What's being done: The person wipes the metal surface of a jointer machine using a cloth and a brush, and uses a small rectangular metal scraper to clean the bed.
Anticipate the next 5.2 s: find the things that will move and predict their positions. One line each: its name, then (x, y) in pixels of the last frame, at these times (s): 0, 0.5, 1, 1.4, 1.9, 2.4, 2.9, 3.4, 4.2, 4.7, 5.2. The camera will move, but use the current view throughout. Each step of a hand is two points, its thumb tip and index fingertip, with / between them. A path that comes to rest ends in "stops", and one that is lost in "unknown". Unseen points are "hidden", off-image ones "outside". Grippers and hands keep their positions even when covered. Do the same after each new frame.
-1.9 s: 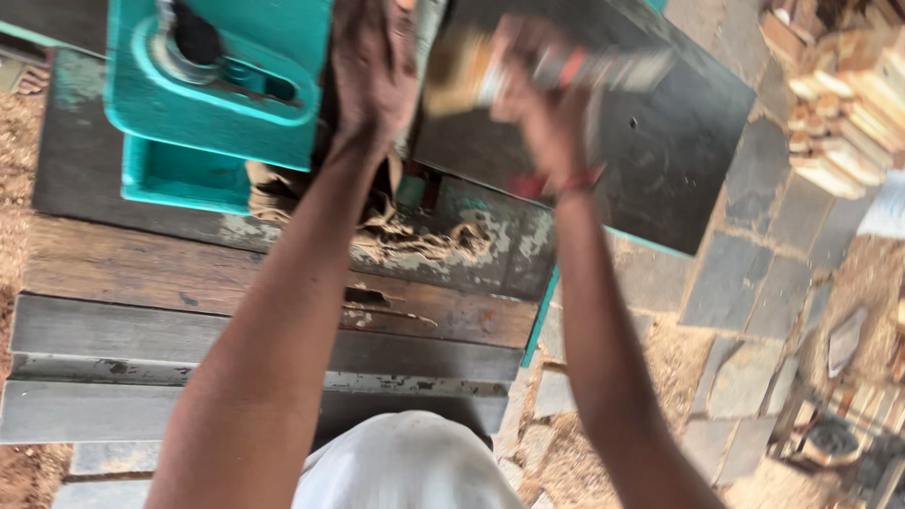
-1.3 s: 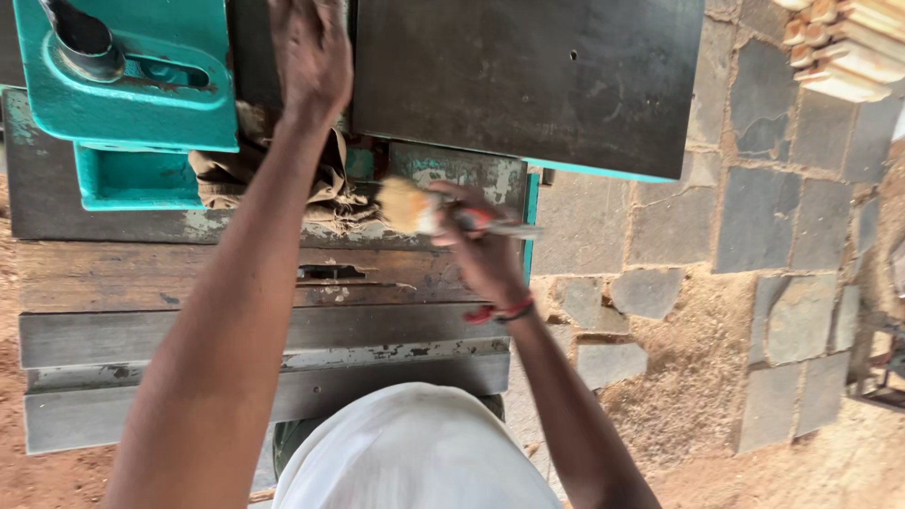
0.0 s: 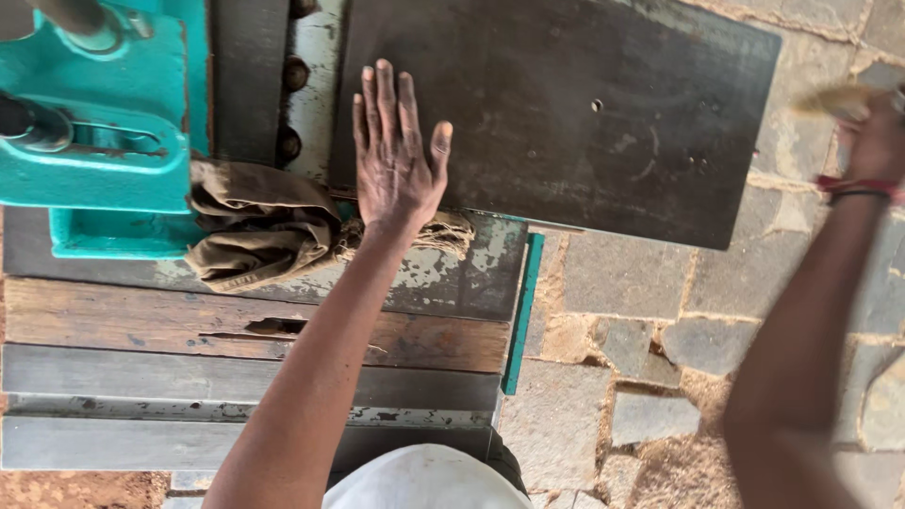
paintbrush with red and grey handle: (870, 103) (651, 74) (497, 176) (840, 259) (588, 122) (662, 255) (498, 278) (487, 276) stops
left hand: (445, 124)/(399, 72) (440, 126)/(407, 75) (447, 119)/(430, 74) (455, 121)/(429, 77) (448, 115)/(427, 69) (442, 110)/(422, 62) (478, 133)/(463, 91) (490, 194)/(480, 108) (490, 188)/(488, 106) stops
right hand: (856, 67)/(864, 66) (654, 70)/(670, 64) (519, 160)/(531, 133) (864, 241)/(887, 239) (663, 163)/(615, 123) (705, 324)/(691, 261) (469, 298)/(463, 284) (461, 297)/(453, 285) (460, 291)/(451, 282) stops

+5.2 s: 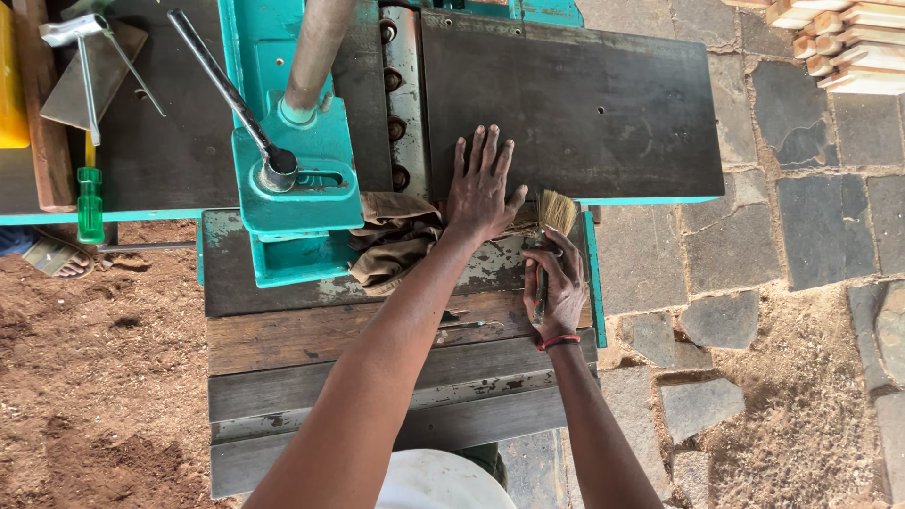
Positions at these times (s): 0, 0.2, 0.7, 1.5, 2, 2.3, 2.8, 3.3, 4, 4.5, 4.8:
paintbrush with red and grey handle: (552, 242) (552, 241) (549, 241) (565, 245) (568, 255) (572, 254) (549, 201) (763, 151) (718, 90) (607, 110) (607, 110)
right hand: (530, 264)/(528, 254) (529, 265)/(528, 253) (532, 264)/(527, 253) (537, 265)/(533, 252) (531, 261)/(530, 249) (538, 258)/(534, 251) (514, 198)/(511, 187) (731, 158)/(745, 151) (690, 103)/(706, 96) (602, 162)/(610, 124) (536, 218)/(532, 189)

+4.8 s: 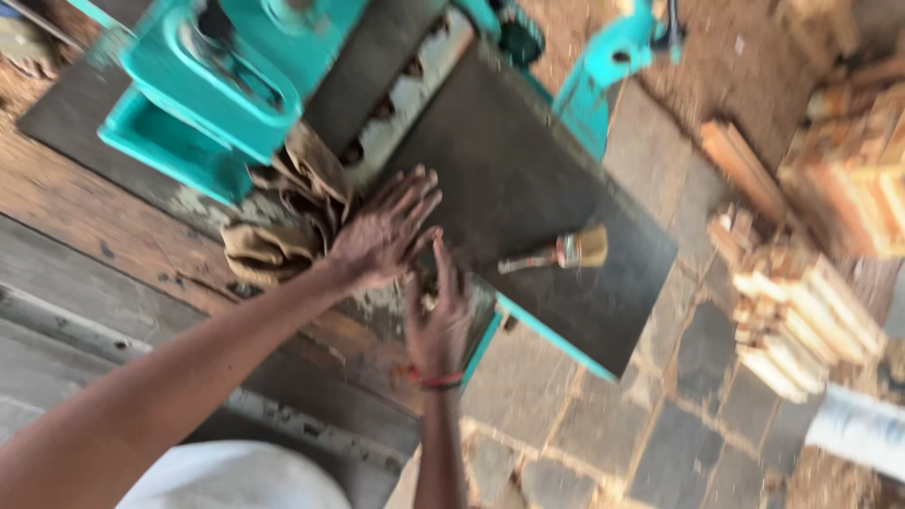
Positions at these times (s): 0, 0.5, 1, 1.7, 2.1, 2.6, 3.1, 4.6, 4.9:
paintbrush with red and grey handle: (559, 253) (559, 253) (559, 253) (559, 253) (559, 253) (559, 253) (559, 253) (422, 319) (428, 318)
small rectangular scraper: hidden hidden hidden hidden outside (101, 90) (407, 234) (549, 253) (561, 227)
left hand: (434, 235)/(435, 187) (398, 231)/(401, 198) (301, 242)/(327, 210) outside outside (152, 94)/(179, 89) (390, 269)/(377, 215) (401, 301)/(397, 274) (456, 199)/(455, 165)
right hand: (417, 272)/(438, 242) (366, 280)/(387, 253) (378, 262)/(390, 245) (400, 247)/(407, 228) (402, 242)/(409, 223) (404, 231)/(407, 217) (414, 237)/(414, 223) (542, 245)/(548, 239) (540, 231)/(560, 217)

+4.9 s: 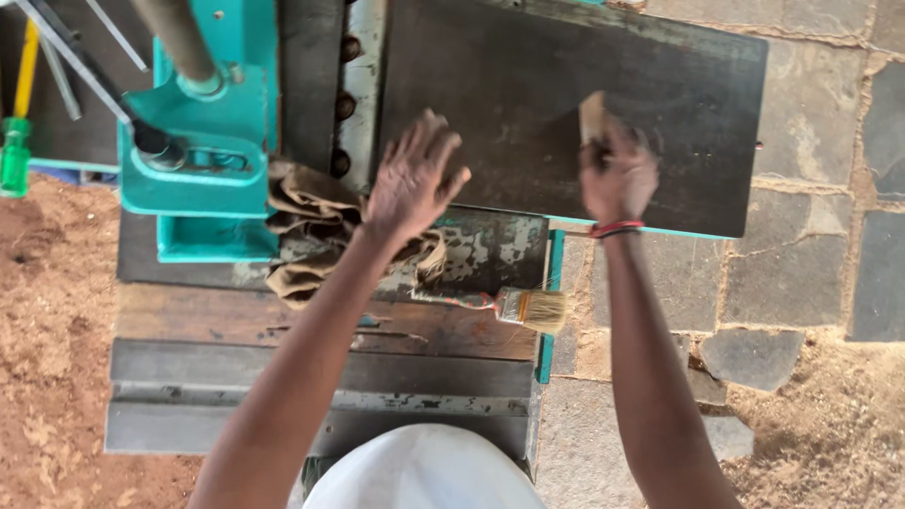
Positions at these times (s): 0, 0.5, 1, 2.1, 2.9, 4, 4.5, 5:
small rectangular scraper: (594, 134) (558, 146) (595, 153) (515, 74) (592, 77) outside (426, 15) (431, 107)
left hand: (469, 174)/(451, 144) (468, 135)/(453, 95) (464, 130)/(453, 94) (481, 135)/(471, 83) (481, 112)/(464, 63) (392, 61)/(365, 30) (367, 48)/(355, 25) (363, 48)/(345, 25)
right hand: (588, 145)/(602, 117) (539, 152)/(568, 125) (614, 143)/(611, 137) (513, 112)/(514, 82) (555, 116)/(572, 70) (419, 8)/outside (413, 20)/outside (418, 116)/(430, 74)

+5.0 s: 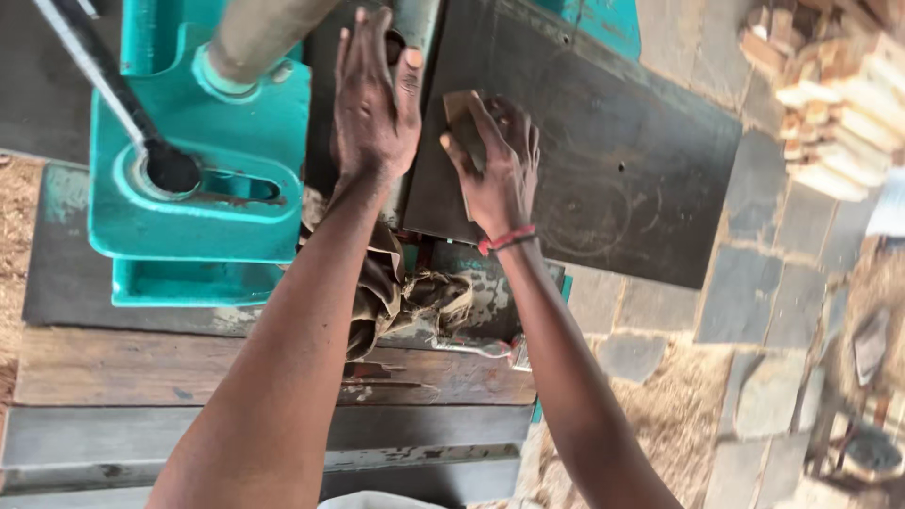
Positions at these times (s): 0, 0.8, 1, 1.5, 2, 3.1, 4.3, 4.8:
small rectangular scraper: (467, 134) (462, 116) (451, 208) (454, 204) (454, 218) (488, 116) (472, 108) (507, 86)
left hand: (413, 55)/(377, 8) (388, 38)/outside (392, 44)/outside (387, 36)/outside (380, 29)/outside (401, 41)/outside (395, 36)/outside (364, 60)/(365, 8)
right hand: (448, 140)/(474, 98) (453, 126)/(444, 95) (440, 198)/(423, 169) (440, 198)/(421, 176) (436, 221)/(411, 198) (448, 99)/(435, 76) (449, 98)/(457, 81) (493, 108)/(485, 64)

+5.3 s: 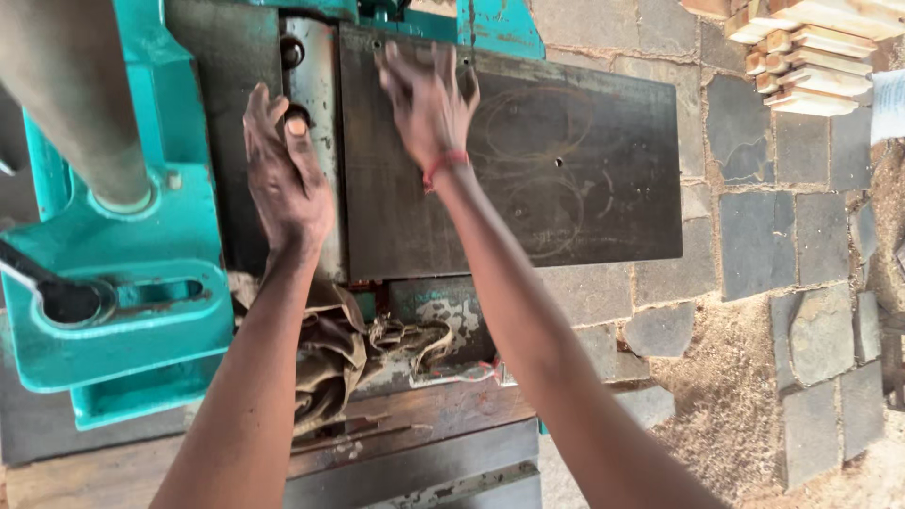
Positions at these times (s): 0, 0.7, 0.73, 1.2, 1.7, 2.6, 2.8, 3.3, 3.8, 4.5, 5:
small rectangular scraper: (413, 78) (429, 225) (433, 243) (420, 165) (377, 124) (461, 59) (433, 189) (439, 148) (446, 83) (408, 247) (388, 176)
left hand: (299, 125)/(260, 85) (303, 126)/(260, 91) (305, 127)/(261, 90) (294, 124)/(250, 87) (211, 143)/(245, 111) (337, 130)/(285, 85) (324, 134)/(272, 89) (318, 127)/(261, 85) (310, 121)/(254, 77) (302, 119)/(242, 77) (299, 124)/(244, 84)
right hand: (384, 76)/(382, 48) (399, 241)/(400, 213) (400, 243)/(401, 216) (388, 159)/(390, 122) (350, 150)/(354, 130) (433, 72)/(429, 49) (412, 205)/(400, 181) (410, 148)/(410, 118) (411, 89)/(412, 62) (385, 262)/(379, 228) (363, 184)/(369, 141)

